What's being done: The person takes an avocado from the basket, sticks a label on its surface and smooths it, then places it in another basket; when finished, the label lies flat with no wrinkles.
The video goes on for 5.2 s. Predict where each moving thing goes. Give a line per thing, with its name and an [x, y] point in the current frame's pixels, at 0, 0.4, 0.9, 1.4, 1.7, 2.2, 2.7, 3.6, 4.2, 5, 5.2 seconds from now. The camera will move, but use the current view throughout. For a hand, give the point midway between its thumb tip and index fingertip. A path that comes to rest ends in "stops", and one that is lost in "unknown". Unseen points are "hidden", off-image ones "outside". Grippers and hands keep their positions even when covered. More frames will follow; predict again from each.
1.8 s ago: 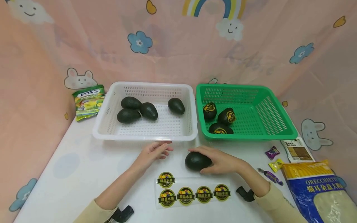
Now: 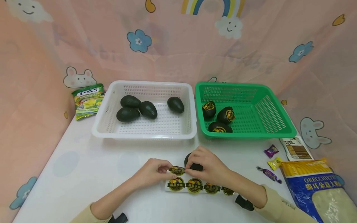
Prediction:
dark green avocado: [195, 162] [195, 162] [195, 162] [197, 160] [198, 161] [197, 161] [197, 160] [226, 122] [217, 111] [211, 105] [211, 105]
round black and gold label: [177, 170] [192, 155] [197, 162] [196, 161] [196, 164] [195, 163] [194, 161] [225, 119] hidden hidden hidden
left hand: [176, 177] [180, 172] [191, 164] [189, 163] [189, 164] [188, 164] [197, 163] [228, 126] [223, 116] [207, 145] [192, 149]
right hand: [188, 172] [201, 158] [207, 163] [206, 160] [202, 157] [198, 160] [198, 160] [235, 137] stops

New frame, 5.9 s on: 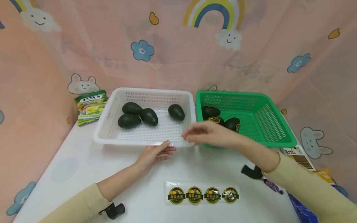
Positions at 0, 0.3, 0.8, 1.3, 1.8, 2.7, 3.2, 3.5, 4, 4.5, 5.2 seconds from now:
dark green avocado: [176, 112] [176, 112] [175, 115] [163, 131] [159, 136] [203, 162] [199, 166] [198, 166] [197, 151] stops
sticker backing sheet: [202, 194] [202, 194] [202, 194] [202, 194] [202, 194] [202, 194] [202, 192] [202, 191] [201, 180] [202, 182] [207, 199]
round black and gold label: [176, 196] [176, 196] [176, 196] [176, 196] [176, 196] [176, 196] [177, 192] [177, 189] [180, 177] [184, 181] [195, 160]
round black and gold label: [195, 195] [195, 195] [195, 195] [195, 195] [195, 195] [195, 195] [195, 193] [194, 191] [198, 177] [199, 187] [201, 202]
left hand: [173, 145] [173, 145] [171, 147] [170, 148] [170, 148] [173, 151] [177, 189] [177, 188] [179, 181] [179, 190] [190, 163]
right hand: [186, 138] [166, 103] [170, 110] [162, 129] [155, 136] [200, 161] [196, 167] [195, 166] [191, 180] [192, 178] [203, 161]

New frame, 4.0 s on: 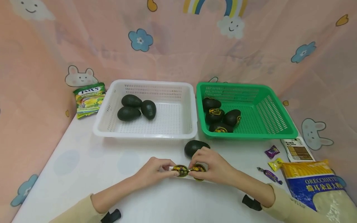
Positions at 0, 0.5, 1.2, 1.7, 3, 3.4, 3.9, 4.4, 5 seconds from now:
dark green avocado: [197, 149] [197, 149] [197, 149] [197, 144] [195, 149] [192, 159] stops
sticker backing sheet: [201, 173] [202, 175] [207, 193] stops
round black and gold label: [180, 171] [184, 174] [195, 154] [196, 148] [193, 151] [189, 159] stops
round black and gold label: [198, 171] [199, 181] [201, 196] stops
left hand: [179, 174] [179, 183] [190, 157] [191, 151] [188, 152] [184, 162] [184, 161] [190, 160] [190, 161]
right hand: [191, 174] [192, 172] [203, 155] [205, 149] [198, 152] [193, 159] [191, 160] [191, 160] [194, 157]

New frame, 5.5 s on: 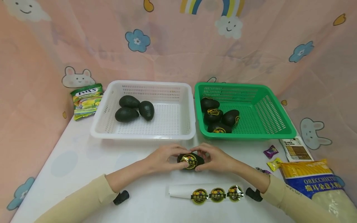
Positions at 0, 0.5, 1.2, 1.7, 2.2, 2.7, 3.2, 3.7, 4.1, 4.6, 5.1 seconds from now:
dark green avocado: [191, 161] [194, 164] [225, 118] [224, 114] stops
dark green avocado: [146, 110] [146, 110] [146, 110] [146, 110] [146, 110] [146, 110] [150, 122] [156, 113] [190, 146] [194, 169] [196, 168]
round black and gold label: [189, 162] [191, 163] [216, 135] [233, 116] stops
left hand: [191, 161] [195, 165] [225, 118] [203, 147] [159, 139] [159, 140] [159, 140] [159, 140] [159, 140] [162, 144] [194, 199]
right hand: [194, 161] [220, 141] [232, 139] [232, 139] [199, 145] [142, 98] [143, 123] [150, 116] [186, 148] [191, 171] [191, 170]

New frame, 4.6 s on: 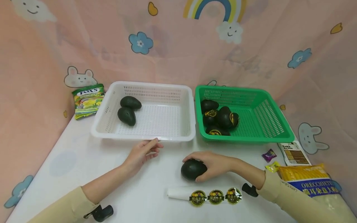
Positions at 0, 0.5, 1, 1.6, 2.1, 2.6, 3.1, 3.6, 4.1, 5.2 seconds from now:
dark green avocado: [194, 170] [195, 169] [196, 170] [195, 170] [195, 170] [196, 170] [197, 169] [197, 168] [196, 167] [222, 121]
sticker backing sheet: [205, 195] [204, 195] [204, 195] [197, 185] [193, 191] stops
round black and gold label: [197, 198] [198, 198] [191, 194] [193, 172] [194, 172] [195, 170] [195, 171] [195, 167] [194, 168] [221, 119]
left hand: [162, 144] [192, 200] [186, 193] [182, 186] [190, 173] [189, 170] [188, 168] [196, 171] [196, 171] [223, 121]
right hand: [190, 172] [190, 171] [193, 167] [201, 170] [202, 172] [205, 173] [204, 169] [202, 168] [215, 147] [227, 141]

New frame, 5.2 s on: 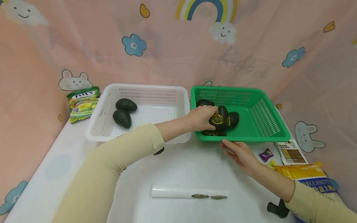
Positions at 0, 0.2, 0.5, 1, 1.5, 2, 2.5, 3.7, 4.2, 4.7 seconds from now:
dark green avocado: [217, 121] [223, 118] [226, 126] stops
dark green avocado: [122, 119] [122, 119] [122, 119] [122, 119] [122, 119] [122, 119] [121, 119] [163, 128] [190, 168] [191, 167]
round black and gold label: [217, 119] [225, 114] hidden hidden hidden hidden hidden hidden hidden hidden
left hand: [218, 121] [222, 119] [219, 124] [188, 158] [152, 142] [154, 143] [153, 143] [154, 143] [154, 143] [180, 177]
right hand: [223, 142] [223, 142] [223, 142] [224, 143] [215, 146] [158, 131] [124, 114] [159, 129] [187, 169] [187, 167]

